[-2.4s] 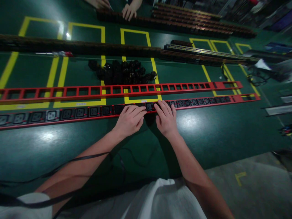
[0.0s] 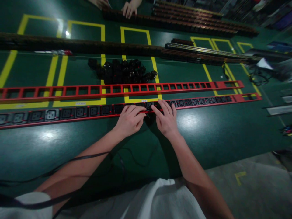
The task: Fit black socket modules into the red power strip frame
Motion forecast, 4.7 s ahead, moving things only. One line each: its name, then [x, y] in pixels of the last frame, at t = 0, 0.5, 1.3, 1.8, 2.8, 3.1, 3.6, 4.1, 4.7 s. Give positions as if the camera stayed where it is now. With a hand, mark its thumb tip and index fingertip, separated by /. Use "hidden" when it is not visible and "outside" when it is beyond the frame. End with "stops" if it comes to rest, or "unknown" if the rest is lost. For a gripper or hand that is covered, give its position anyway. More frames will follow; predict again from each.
left hand: [142, 116]/[145, 116] [142, 116]/[145, 116] [142, 116]/[145, 116] [141, 117]/[145, 117] [141, 117]/[145, 117] [141, 116]/[145, 116] [137, 112]/[140, 111] [127, 120]/[129, 110] [123, 120]/[122, 109]

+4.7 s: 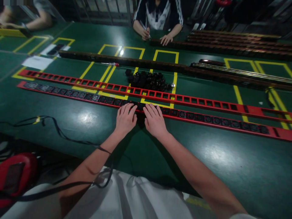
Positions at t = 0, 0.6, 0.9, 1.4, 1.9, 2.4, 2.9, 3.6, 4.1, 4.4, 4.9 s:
left hand: [134, 114]/[137, 106] [134, 114]/[137, 106] [134, 113]/[137, 106] [133, 113]/[137, 106] [124, 112]/[127, 103] [125, 115]/[128, 104] [126, 114]/[128, 104] [120, 111]/[122, 103] [120, 111]/[121, 103] [119, 110]/[121, 103] [113, 109]/[114, 100]

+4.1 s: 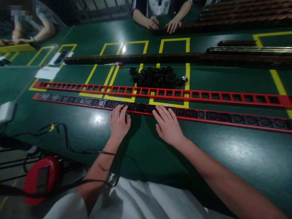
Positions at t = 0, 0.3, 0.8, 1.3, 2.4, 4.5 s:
red power strip frame filled with black sockets: [167, 111] [167, 111] [167, 111] [167, 111] [167, 111] [180, 116]
left hand: [128, 115]/[127, 106] [127, 115]/[127, 106] [120, 114]/[120, 104] [117, 113]/[119, 106] [116, 113]/[114, 104] unknown
right hand: [158, 123]/[153, 111] [158, 124]/[153, 111] [158, 124]/[153, 111] [158, 124]/[152, 111] [158, 124]/[152, 110] [206, 126]/[204, 114]

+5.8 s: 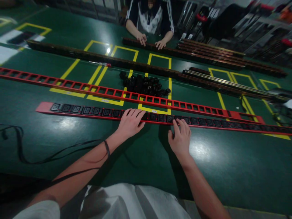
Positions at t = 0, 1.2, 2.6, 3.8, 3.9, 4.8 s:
red power strip frame filled with black sockets: [217, 123] [210, 122] stops
left hand: [143, 121]/[145, 112] [143, 120]/[145, 112] [134, 128]/[139, 117] [128, 124]/[130, 116] [128, 125]/[130, 116] [120, 124]/[121, 113]
right hand: [171, 130]/[173, 119] [157, 128]/[157, 117] [149, 127]/[146, 117] stops

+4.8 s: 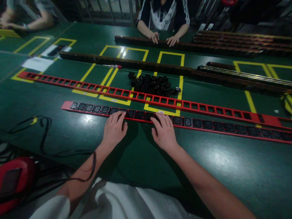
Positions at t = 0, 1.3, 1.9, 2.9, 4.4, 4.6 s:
red power strip frame filled with black sockets: [229, 128] [229, 128] [229, 128] [236, 131] [242, 130] [242, 130]
left hand: [125, 123]/[127, 113] [117, 120]/[117, 113] [117, 120]/[117, 113] [120, 122]/[120, 114] [137, 127]/[139, 116] [137, 127]/[139, 116]
right hand: [155, 128]/[151, 118] [154, 127]/[151, 118] [153, 126]/[151, 118] [159, 123]/[156, 114] [147, 126]/[145, 115] [149, 126]/[145, 116]

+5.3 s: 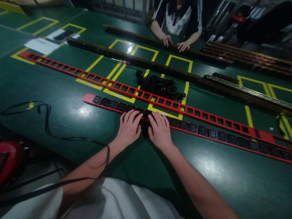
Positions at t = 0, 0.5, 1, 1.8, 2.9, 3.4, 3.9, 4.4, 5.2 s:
red power strip frame filled with black sockets: [244, 144] [244, 144] [244, 144] [244, 144] [244, 144] [244, 144] [244, 144] [244, 144] [283, 155]
left hand: [138, 125]/[142, 115] [138, 124]/[142, 115] [132, 120]/[133, 110] [131, 121]/[133, 110] [120, 117]/[122, 108] [113, 115]/[114, 105] [111, 113]/[112, 104] [108, 112]/[106, 102] [142, 121]/[142, 106]

